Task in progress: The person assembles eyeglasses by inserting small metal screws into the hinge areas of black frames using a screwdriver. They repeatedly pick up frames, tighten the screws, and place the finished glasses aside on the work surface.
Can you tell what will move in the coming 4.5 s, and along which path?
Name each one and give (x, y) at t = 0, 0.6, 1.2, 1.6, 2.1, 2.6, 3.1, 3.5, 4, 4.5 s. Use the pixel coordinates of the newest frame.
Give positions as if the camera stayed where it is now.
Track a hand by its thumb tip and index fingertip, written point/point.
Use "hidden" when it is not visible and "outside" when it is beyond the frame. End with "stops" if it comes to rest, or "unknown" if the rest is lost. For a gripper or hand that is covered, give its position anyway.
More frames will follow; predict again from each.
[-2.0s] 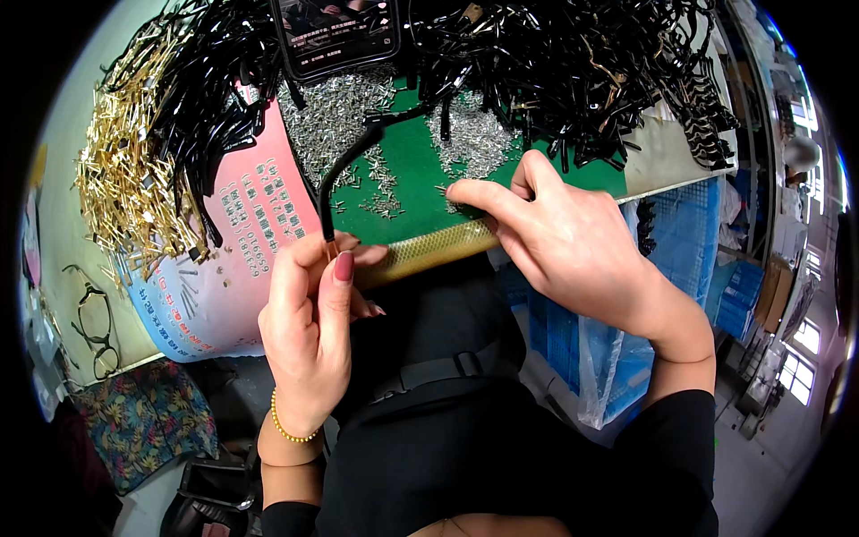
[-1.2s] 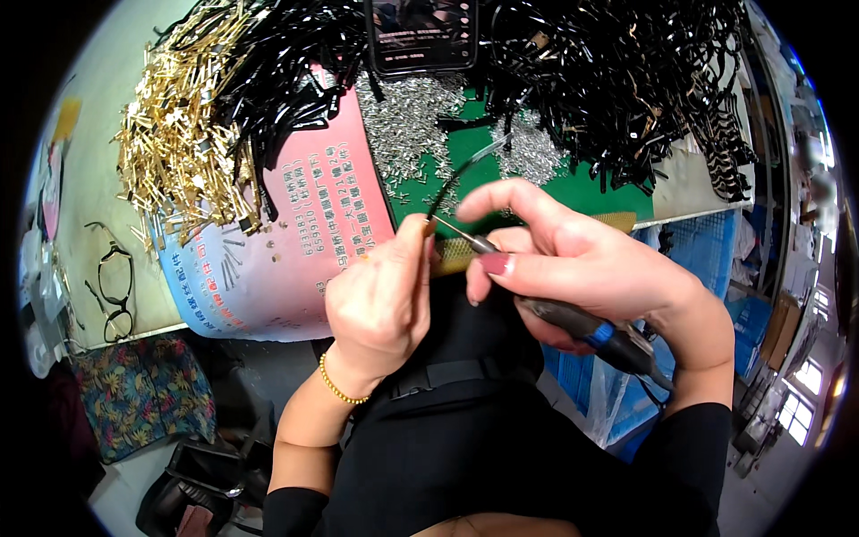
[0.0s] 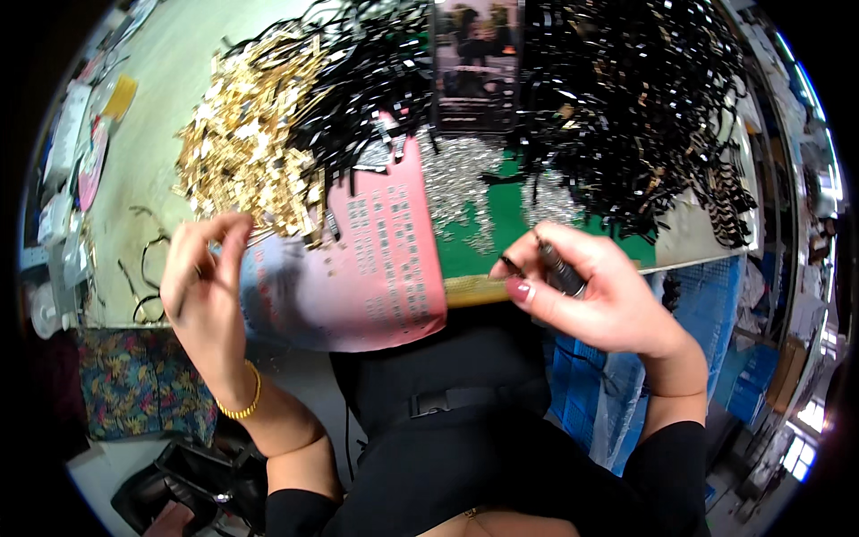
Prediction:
black electric screwdriver: (561, 271) (571, 309) hidden hidden hidden hidden hidden (551, 288) (578, 337) (584, 341)
black and gold temple arm: hidden (446, 375) (456, 389) (458, 299) (400, 305) (459, 274) (401, 289) (397, 286) (426, 288) (438, 290)
black and gold temple arm: (513, 267) (520, 311) (504, 308) (521, 213) (447, 209) (512, 206) (447, 209) (465, 202) (478, 209) (477, 211)
left hand: (252, 232)/(245, 223) (486, 320)/(487, 307) (448, 322)/(457, 309) (511, 273)/(512, 263) (464, 272)/(468, 267) (509, 271)/(511, 263) (461, 272)/(468, 267) (454, 270)/(465, 257) (464, 272)/(469, 248) (465, 274)/(466, 247)
right hand: (517, 288)/(509, 272) (532, 328)/(514, 305) (554, 302)/(555, 255) (574, 275)/(550, 239) (574, 273)/(550, 240) (573, 271)/(550, 236) (571, 271)/(546, 237) (539, 296)/(506, 251) (528, 287)/(494, 250) (529, 296)/(496, 256)

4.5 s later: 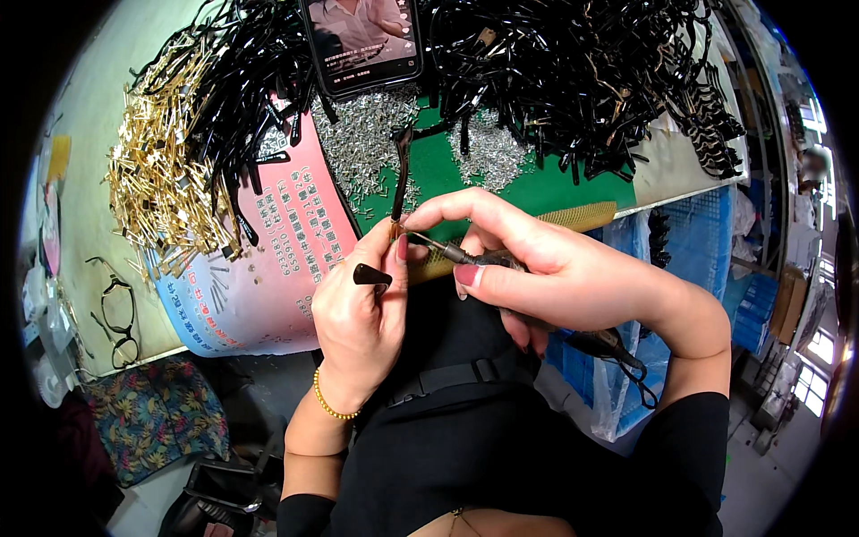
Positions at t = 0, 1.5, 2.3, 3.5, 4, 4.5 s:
black electric screwdriver: (550, 317) hidden hidden (446, 259) (432, 245) (427, 237)
black and gold temple arm: (372, 275) (211, 289) (312, 161) (242, 203) (283, 218) (276, 182)
black and gold temple arm: (401, 175) hidden (291, 307) (262, 231) (286, 246) (294, 214)
left hand: (400, 250)/(395, 219) (244, 244)/(243, 208) (316, 239)/(315, 209) (305, 236)/(302, 227) (312, 239)/(317, 227) (310, 226)/(313, 224)

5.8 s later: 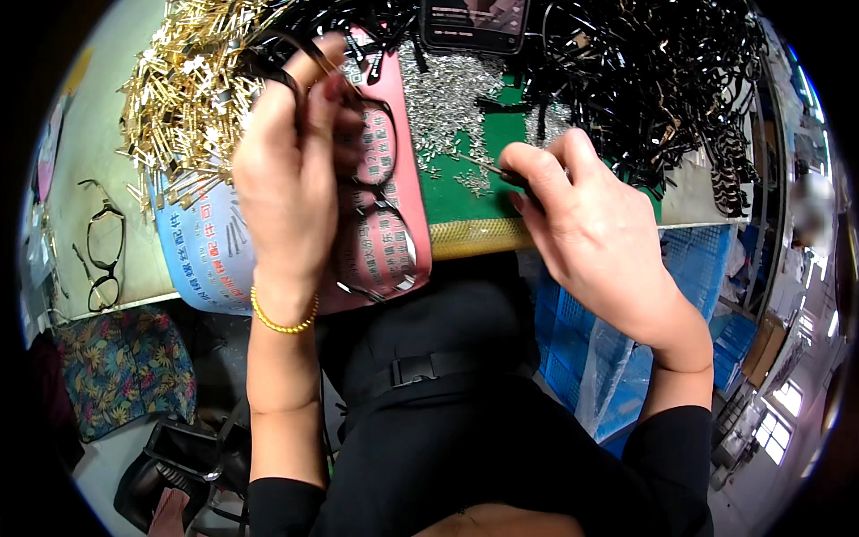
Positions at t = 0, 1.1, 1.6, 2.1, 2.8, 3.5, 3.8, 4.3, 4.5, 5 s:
black electric screwdriver: (515, 179) hidden hidden (594, 244) (590, 229) (534, 225) (540, 230) (647, 148) (549, 131) (563, 120)
black and gold temple arm: (295, 43) (234, 36) (227, 38) (209, 60) (214, 56) (101, 173) stops
black and gold temple arm: (279, 78) (322, 348) (283, 371) (309, 375) (309, 370) (76, 232) stops
black eyeglass frame: (376, 195) (361, 164) (360, 166) (355, 167) (355, 165) (94, 258) stops
left hand: (324, 89)/(328, 51) (393, 282)/(371, 277) (374, 295)/(352, 292) (349, 280)/(360, 280) (356, 275)/(352, 280) (121, 228)/(101, 230) (121, 187)/(114, 189) (121, 159)/(123, 177) (110, 160)/(117, 145) (366, 213)/(380, 187)
right hand: (529, 195)/(513, 161) (488, 272)/(410, 233) (481, 271)/(401, 234) (480, 279)/(408, 254) (447, 264)/(417, 236) (506, 229)/(486, 215) (504, 247)/(498, 233) (642, 151)/(650, 152) (573, 157)/(581, 143) (583, 143)/(592, 128)

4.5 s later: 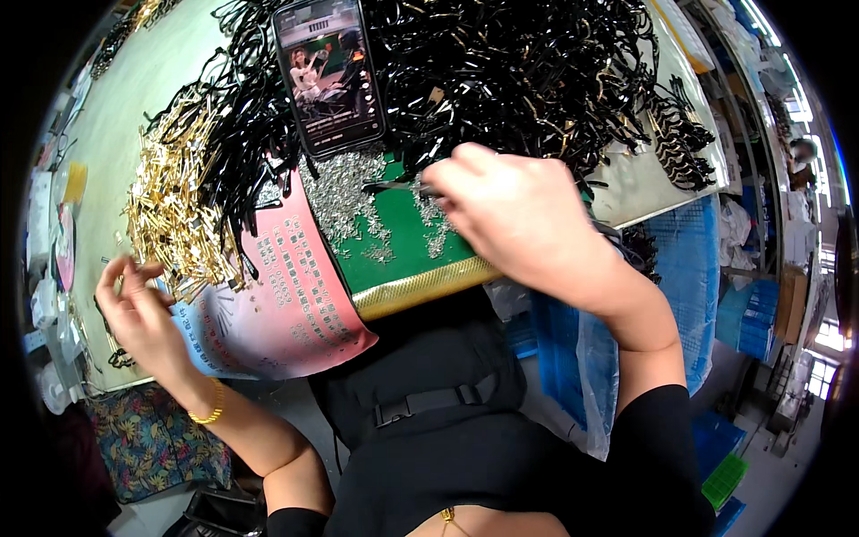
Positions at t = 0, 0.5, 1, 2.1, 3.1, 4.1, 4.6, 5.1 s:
black electric screwdriver: (429, 189) (427, 179) (533, 246) (489, 253) (458, 288) (314, 241) (264, 202) (441, 258)
black and gold temple arm: hidden hidden (462, 264) (376, 227) (386, 219) (199, 243) (146, 298) (165, 296)
left hand: (130, 268)/(132, 256) (300, 292)/(308, 272) (428, 312)/(445, 277) (381, 290)/(376, 254) (376, 287)/(383, 266) (244, 298)/(221, 273) (162, 294)/(173, 288) (202, 299)/(195, 293)
right hand: (462, 202)/(459, 189) (453, 191)/(450, 178) (477, 247)/(492, 232) (498, 262)/(460, 229) (443, 294)/(401, 251) (347, 263)/(336, 228) (292, 212)/(279, 185) (396, 310)/(409, 292)

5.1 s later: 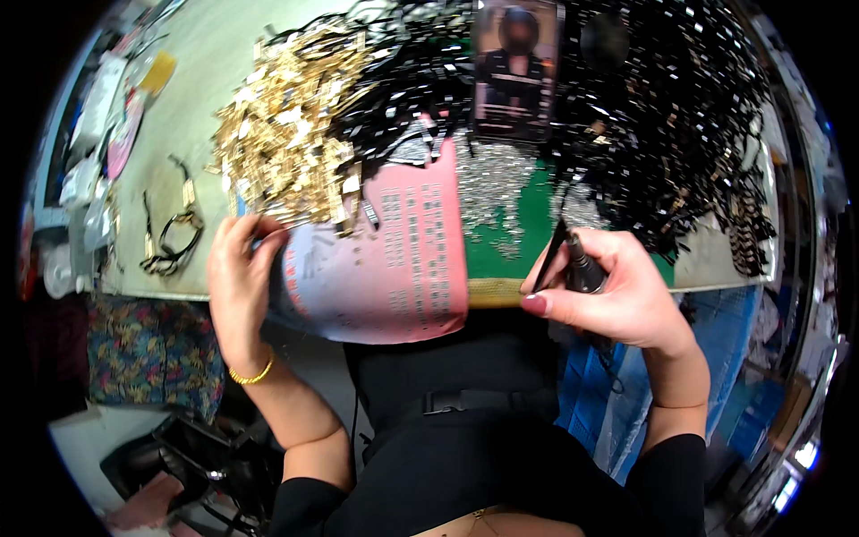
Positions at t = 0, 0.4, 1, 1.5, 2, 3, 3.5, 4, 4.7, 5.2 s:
black electric screwdriver: (584, 271) (637, 301) (630, 293) (621, 307) hidden hidden (608, 368) (565, 307) (731, 121) (632, 238)
black and gold temple arm: (235, 219) (250, 223) (503, 350) (551, 361) (438, 281) (489, 283) (511, 298) (507, 309) (360, 235) (256, 184)
black and gold temple arm: (550, 255) (610, 305) (627, 280) (603, 302) (453, 212) (494, 210) (527, 215) (531, 238) hidden hidden
left hand: (278, 235)/(271, 227) (247, 256)/(243, 254) (511, 334)/(508, 322) (543, 337)/(546, 324) (453, 285)/(460, 268) (472, 284)/(483, 256) (482, 295)/(499, 258) (469, 304)/(501, 261) (326, 247)/(330, 220) (310, 224)/(313, 192)
right hand: (531, 307)/(541, 294) (589, 320)/(600, 304) (584, 282)/(604, 275) (570, 315)/(592, 292) (587, 298)/(566, 263) (584, 298)/(558, 266) (552, 301)/(524, 258) (544, 313)/(548, 260) (712, 104)/(726, 126) (783, 67)/(787, 70)

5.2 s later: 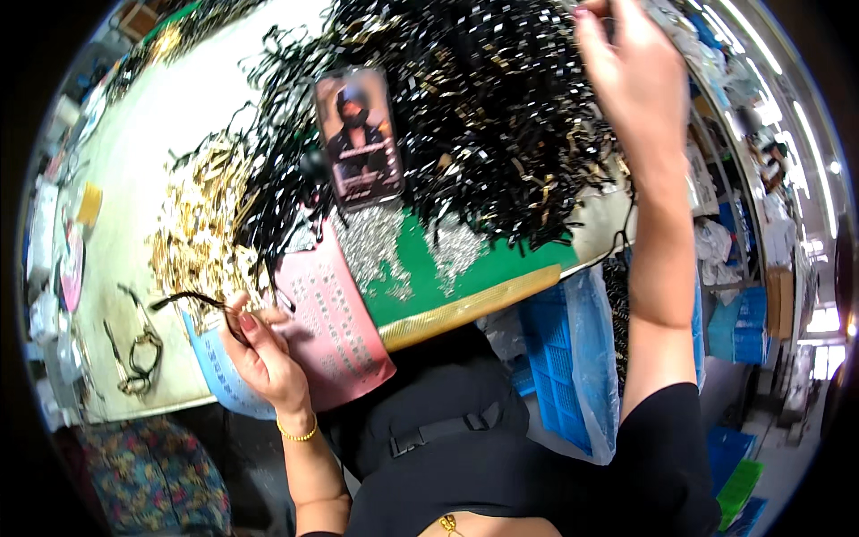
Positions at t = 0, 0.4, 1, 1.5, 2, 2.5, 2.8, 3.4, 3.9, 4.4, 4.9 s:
black electric screwdriver: (499, 243) (436, 359) hidden hidden (423, 307) (417, 310) (471, 289) hidden hidden hidden hidden
black and gold temple arm: (195, 297) (227, 307) (213, 301) (276, 283) (320, 322) (302, 282) (311, 267) (237, 211) (237, 211) (230, 228) (238, 222)
black and gold temple arm: hidden hidden (240, 311) (317, 286) (361, 292) (344, 284) (346, 281) (205, 297) (259, 368) (325, 411) (311, 416)
black eyeglass frame: hidden (356, 334) (356, 328) (366, 375) (369, 378) (367, 377) (366, 381) (332, 296) (332, 296) (317, 283) (323, 283)
left hand: (244, 319)/(240, 293) (295, 325)/(295, 302) (277, 306)/(272, 285) (324, 309)/(329, 291) (336, 326)/(346, 306) (336, 306)/(342, 295) (343, 310)/(341, 293) (225, 294)/(218, 254) (290, 351)/(291, 337) (361, 361)/(350, 363) (356, 365)/(340, 367)
right hand: (593, 14)/(603, 13) (415, 374)/(418, 364) (471, 303)/(430, 280) (467, 314)/(410, 290) (432, 323)/(374, 312) (420, 325)/(372, 314) (402, 315)/(372, 292) (479, 307)/(432, 282) (477, 306)/(416, 284) (478, 309)/(428, 284) (471, 308)/(429, 289)

